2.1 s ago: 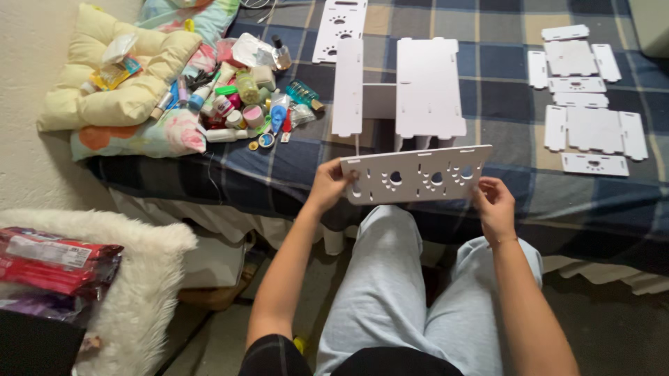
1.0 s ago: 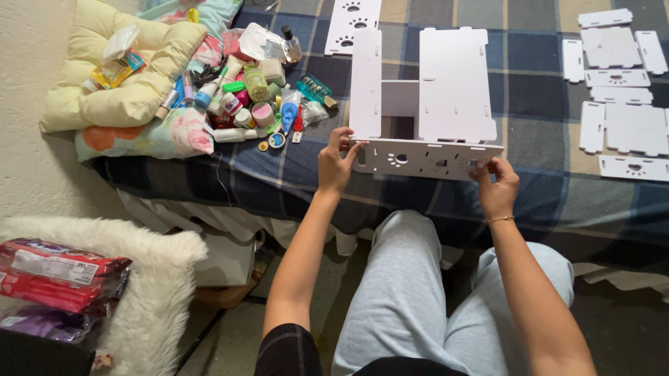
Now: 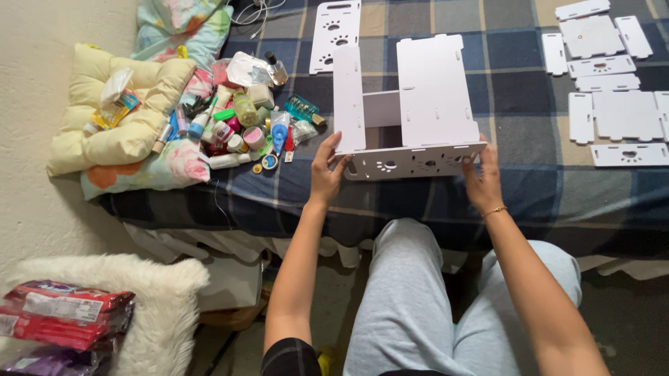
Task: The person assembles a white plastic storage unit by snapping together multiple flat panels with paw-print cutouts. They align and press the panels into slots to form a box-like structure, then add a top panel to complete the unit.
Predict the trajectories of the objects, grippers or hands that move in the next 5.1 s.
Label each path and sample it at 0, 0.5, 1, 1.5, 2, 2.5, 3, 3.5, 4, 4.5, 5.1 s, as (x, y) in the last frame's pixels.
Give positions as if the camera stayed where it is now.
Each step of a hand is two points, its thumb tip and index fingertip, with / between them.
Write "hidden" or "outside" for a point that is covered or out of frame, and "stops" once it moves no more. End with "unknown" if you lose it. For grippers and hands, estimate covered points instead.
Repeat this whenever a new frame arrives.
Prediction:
white paw-print side panel: (410, 163) (409, 163) (409, 162) (425, 163) (398, 164) (412, 164) (407, 167) stops
left hand: (351, 156)/(340, 131) (353, 154)/(343, 131) (349, 153)/(344, 132) (343, 153)/(341, 135) (343, 152)/(342, 135) (416, 163)/(419, 138) (411, 154)/(414, 140) (408, 155)/(413, 142) (381, 169)/(355, 127) (363, 169)/(354, 150) (357, 171)/(357, 153)
right hand: (464, 160)/(477, 141) (464, 163)/(462, 153) (451, 156)/(490, 127) (362, 155)/(358, 141) (380, 168)/(377, 126) (471, 158)/(477, 131) (468, 155)/(471, 129) (462, 159)/(468, 130) (460, 160)/(488, 114) (449, 162)/(464, 125) (455, 158)/(465, 120)

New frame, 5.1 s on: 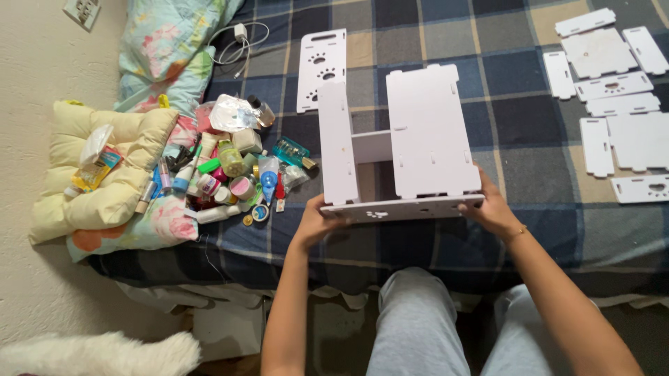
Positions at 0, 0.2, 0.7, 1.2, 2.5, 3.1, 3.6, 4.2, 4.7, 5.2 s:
white paw-print side panel: (401, 211) (400, 213) (498, 244) (551, 170) (551, 175) (551, 175) (551, 175) (551, 175) (544, 179) (543, 172)
white storage unit frame with shelves: (396, 138) (394, 137) (394, 138) (394, 138) (399, 157) (416, 218) (419, 191) (414, 175) (410, 202) (410, 202)
left hand: (350, 222)/(349, 201) (347, 226)/(344, 206) (383, 260)/(376, 243) (279, 180)/(295, 167) (317, 170)/(353, 156) (310, 169)/(371, 182) (315, 143)/(365, 168) (316, 139)/(359, 165) (289, 256)/(324, 235) (303, 288)/(327, 268)
right hand: (454, 207)/(462, 161) (449, 210)/(474, 174) (584, 257)/(585, 253) (582, 225)/(584, 213) (460, 143)/(444, 144) (480, 163)/(462, 175) (481, 148)/(471, 170) (489, 139)/(474, 162) (565, 226)/(561, 241) (548, 203)/(550, 215)

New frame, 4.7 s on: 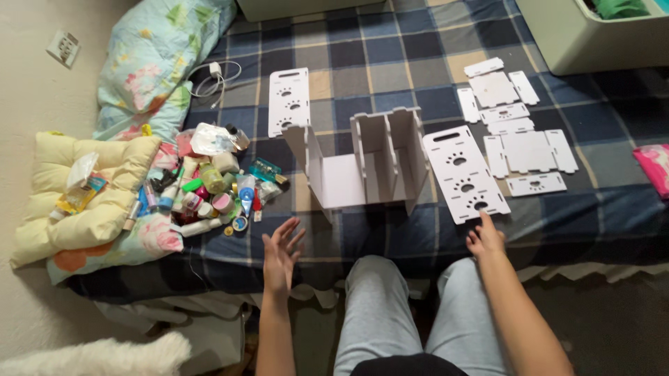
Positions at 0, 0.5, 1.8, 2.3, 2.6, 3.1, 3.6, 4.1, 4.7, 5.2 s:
white paw-print side panel: (464, 174) (463, 169) (366, 130) (364, 138) (366, 141) (365, 143) (371, 145) stops
left hand: (263, 237)/(292, 221) (276, 260)/(296, 246) (291, 132)/(285, 120) (291, 129)/(284, 121) (291, 130)/(283, 118) (290, 117)/(294, 123) (295, 119)/(296, 125) (294, 120)/(297, 125) (296, 120)/(300, 125) (296, 114)/(301, 119)
right hand: (481, 209)/(480, 222) (468, 192)/(471, 202) (429, 111)/(427, 107) (422, 120)/(428, 94) (427, 127)/(435, 99) (421, 130)/(430, 103) (431, 132)/(438, 103) (430, 134)/(438, 103) (421, 141)/(434, 113) (426, 138)/(434, 113)

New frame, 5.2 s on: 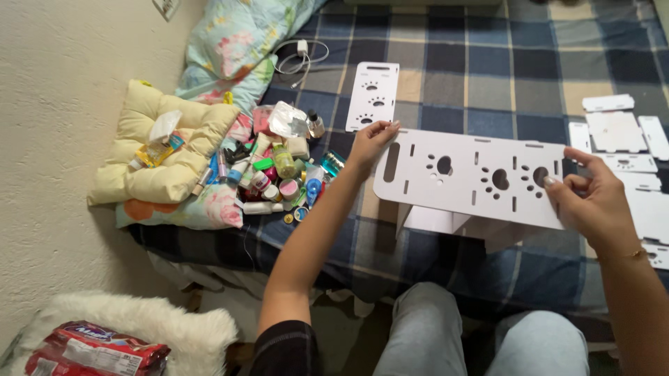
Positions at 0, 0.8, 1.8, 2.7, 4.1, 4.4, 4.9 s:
white paw-print side panel: (471, 178) (479, 192) (483, 177) (478, 175) (479, 177) (482, 177) (483, 170)
left hand: (399, 124)/(401, 130) (392, 132)/(394, 134) (400, 127)/(401, 125) (405, 166)/(406, 137) (422, 202)/(418, 203) (419, 205)/(416, 208) (428, 234)/(418, 227)
right hand: (553, 184)/(568, 157) (564, 204)/(586, 171) (566, 179)/(581, 149) (430, 205)/(419, 187) (438, 212)/(425, 195) (440, 213)/(425, 195) (569, 221)/(603, 181)

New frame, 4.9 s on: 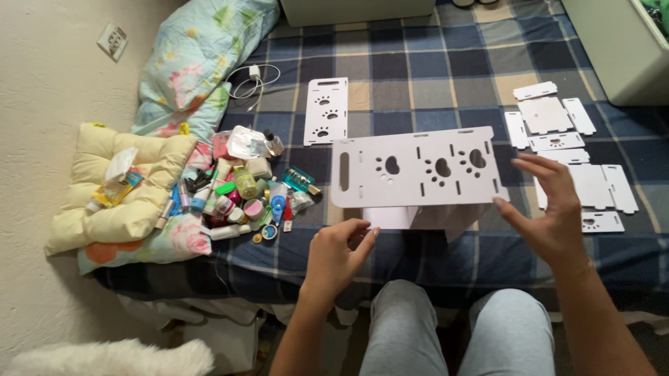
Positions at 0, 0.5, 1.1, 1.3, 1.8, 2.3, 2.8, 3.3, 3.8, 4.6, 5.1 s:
left hand: (375, 233)/(366, 229) (414, 233)/(397, 242) (401, 201)/(421, 182) (402, 202)/(421, 184) (402, 209)/(432, 190) (409, 213)/(431, 188) (439, 199)/(458, 180) (442, 202)/(461, 180) (453, 199)/(455, 192) (463, 207)/(492, 190) (464, 206)/(494, 188)
right hand: (491, 203)/(512, 164) (416, 252)/(425, 225) (409, 210)/(413, 209) (410, 212)/(414, 205) (411, 215)/(414, 211) (418, 225)/(428, 218) (449, 210)/(454, 205) (446, 210)/(448, 211) (479, 209)/(495, 198) (477, 206)/(482, 200) (485, 205)/(488, 204)

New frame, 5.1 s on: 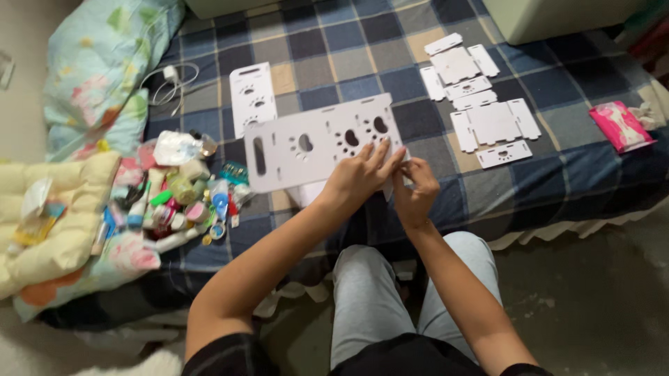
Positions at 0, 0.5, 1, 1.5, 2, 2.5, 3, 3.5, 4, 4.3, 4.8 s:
left hand: (380, 169)/(402, 147) (366, 188)/(355, 133) (312, 104)/(314, 96) (308, 109)/(310, 102) (303, 107)/(307, 111) (304, 111)/(312, 112) (315, 107)/(328, 110) (310, 105)/(323, 105) (315, 106)/(317, 104) (318, 108)/(317, 110) (320, 105)/(330, 105)
right hand: (397, 164)/(399, 163) (427, 160)/(424, 141) (349, 117)/(338, 94) (339, 126)/(326, 104) (338, 131)/(326, 105) (338, 136)/(326, 110) (340, 133)/(329, 109) (340, 135)/(329, 110) (339, 134)/(329, 107) (339, 133)/(330, 108) (342, 129)/(333, 105)

